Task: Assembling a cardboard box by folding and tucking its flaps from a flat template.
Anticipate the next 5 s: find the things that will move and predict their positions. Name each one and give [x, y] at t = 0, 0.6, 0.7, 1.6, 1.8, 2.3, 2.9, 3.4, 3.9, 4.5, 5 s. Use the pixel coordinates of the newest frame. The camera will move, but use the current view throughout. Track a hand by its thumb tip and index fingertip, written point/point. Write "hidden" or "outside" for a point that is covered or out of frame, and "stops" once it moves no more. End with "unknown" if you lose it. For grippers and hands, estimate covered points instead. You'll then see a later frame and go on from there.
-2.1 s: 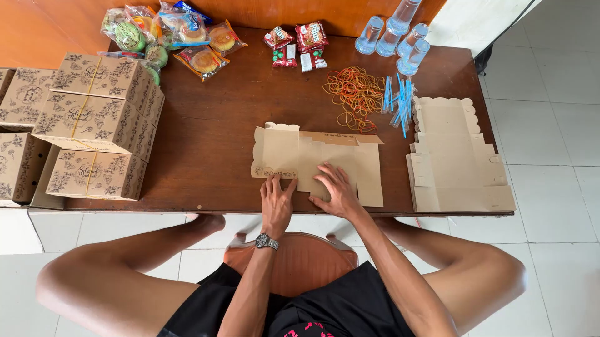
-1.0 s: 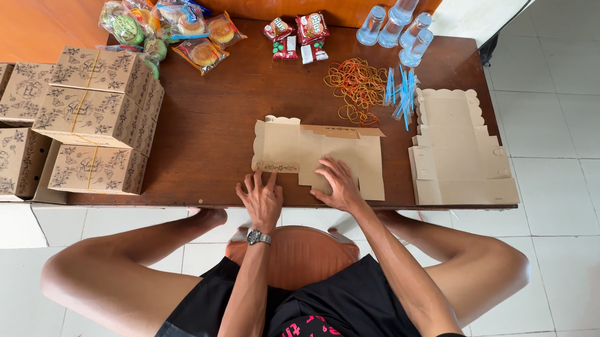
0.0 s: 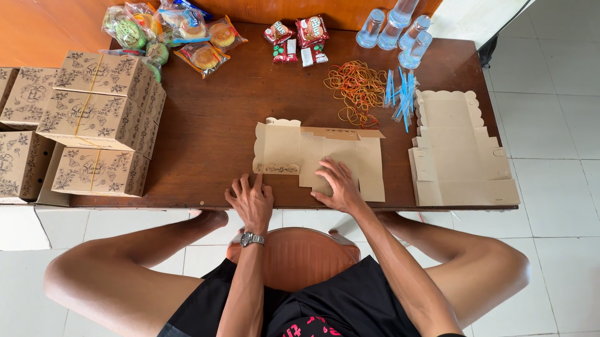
brown cardboard box template with scalloped edges: [318, 156] [317, 157] [316, 156] [316, 155] [316, 155] [316, 155] [317, 156] [317, 155] [317, 155] [304, 154] [304, 155]
left hand: [262, 188]/[260, 177] [296, 192]/[298, 181] [296, 192]/[297, 185] [301, 192]/[305, 175] [301, 192]/[305, 174] [304, 194]/[310, 177] [296, 193]/[298, 178] [296, 193]/[298, 178] [295, 194]/[302, 180] [306, 195]/[309, 185] [301, 198]/[308, 194]
right hand: [311, 193]/[316, 174] [312, 194]/[316, 175] [312, 194]/[316, 175] [317, 186]/[317, 178] [316, 185]/[313, 177] [317, 183]/[314, 176] [319, 181]/[320, 177] [319, 183]/[316, 169] [333, 174]/[324, 164] [350, 185]/[351, 175] [350, 186]/[350, 176]

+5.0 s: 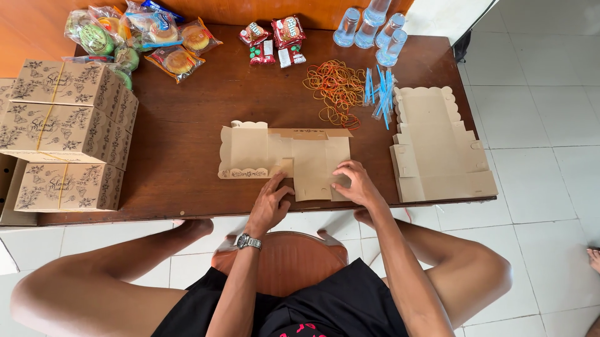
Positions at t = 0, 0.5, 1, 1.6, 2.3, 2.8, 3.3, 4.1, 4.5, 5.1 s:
left hand: [285, 201]/[292, 196] [285, 202]/[296, 188] [290, 199]/[299, 177] [292, 198]/[299, 177] [295, 197]/[299, 178] [295, 197]/[299, 180] [295, 197]/[300, 178] [315, 195]/[317, 178] [306, 195]/[309, 179] [296, 191]/[296, 177]
right hand: [333, 186]/[334, 176] [334, 187]/[335, 177] [333, 187]/[332, 176] [332, 186]/[326, 179] [317, 186]/[310, 182] [309, 188]/[306, 180] [324, 184]/[320, 180] [333, 182]/[330, 179] stops

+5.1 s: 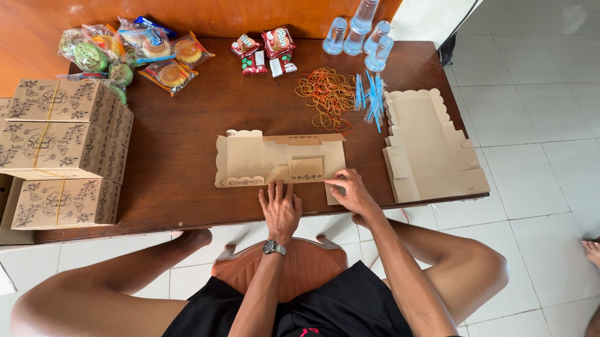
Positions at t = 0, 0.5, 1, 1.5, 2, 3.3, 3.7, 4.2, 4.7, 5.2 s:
brown cardboard box template with scalloped edges: [281, 160] [265, 163] stops
left hand: [293, 197]/[293, 184] [285, 193]/[279, 186] [307, 201]/[311, 187] [306, 201]/[311, 193] [307, 202]/[315, 183] [312, 201]/[314, 183] [311, 201]/[312, 183] [310, 201]/[312, 183] [310, 201]/[312, 183] [314, 202]/[318, 182]
right hand: [333, 189]/[325, 183] [343, 195]/[340, 181] [334, 207]/[336, 188] [336, 199]/[336, 180] [333, 179]/[340, 176] [322, 193]/[321, 182] [322, 193]/[319, 182] [327, 190]/[323, 181] [336, 185]/[334, 180] [335, 185]/[334, 180]

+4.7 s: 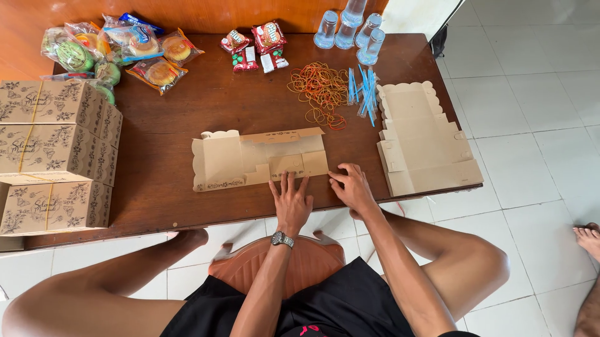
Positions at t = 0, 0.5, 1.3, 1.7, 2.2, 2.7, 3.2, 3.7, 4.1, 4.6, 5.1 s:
brown cardboard box template with scalloped edges: [261, 159] [261, 159] [259, 160] [260, 159] [269, 146] [273, 146] [294, 148] [294, 147] [296, 147] stops
left hand: [306, 197]/[307, 179] [310, 198]/[314, 178] [307, 199]/[309, 177] [306, 199]/[307, 178] [302, 191]/[285, 182] [301, 207]/[287, 182] [289, 213]/[289, 185] [297, 209]/[302, 177] [297, 210]/[298, 178] [302, 209]/[300, 173] [292, 210]/[276, 177]
right hand: [331, 180]/[329, 175] [331, 181]/[329, 175] [312, 187]/[309, 171] [311, 188]/[309, 171] [306, 193]/[306, 176] [318, 170]/[314, 166] [311, 183]/[309, 181] [313, 186]/[303, 173] [312, 177]/[313, 168] [329, 165]/[323, 163] [343, 165]/[338, 157]

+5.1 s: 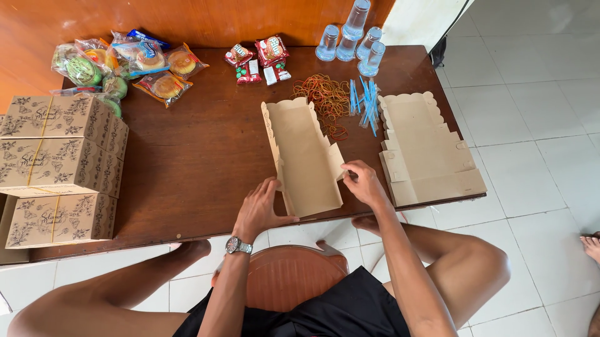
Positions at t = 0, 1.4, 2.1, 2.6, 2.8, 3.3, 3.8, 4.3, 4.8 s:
brown cardboard box template with scalloped edges: [302, 156] [298, 159] [294, 155] stops
left hand: [295, 222]/[280, 188] [287, 219]/[264, 192] [275, 183]/[267, 199] [278, 190]/[269, 197] [276, 186]/[266, 191] [283, 188]/[271, 192] [271, 188]/[268, 189] [268, 188]/[263, 185] [268, 190]/[262, 185]
right hand: [346, 176]/[341, 168] [332, 205]/[336, 174] [332, 181]/[336, 173] [330, 173]/[338, 171] [322, 168]/[330, 164] [282, 180]/[282, 180] [285, 178]/[283, 170] [285, 183]/[280, 168] [286, 184]/[286, 172]

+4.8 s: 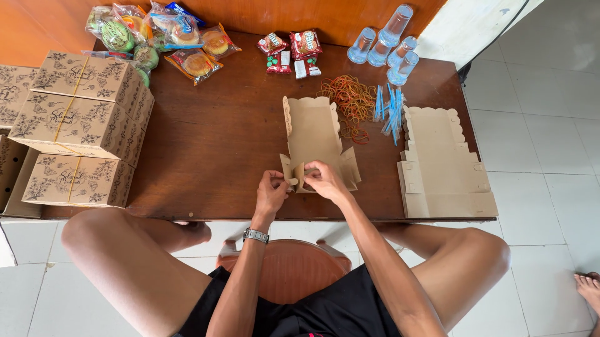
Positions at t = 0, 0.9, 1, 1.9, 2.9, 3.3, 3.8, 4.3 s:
left hand: [287, 183]/[281, 178] [291, 184]/[282, 177] [291, 184]/[282, 177] [293, 185]/[287, 179] [298, 185]/[289, 175] stops
right hand: [305, 180]/[306, 168] [300, 179]/[301, 171] [299, 179]/[301, 171] [297, 181]/[297, 177] stops

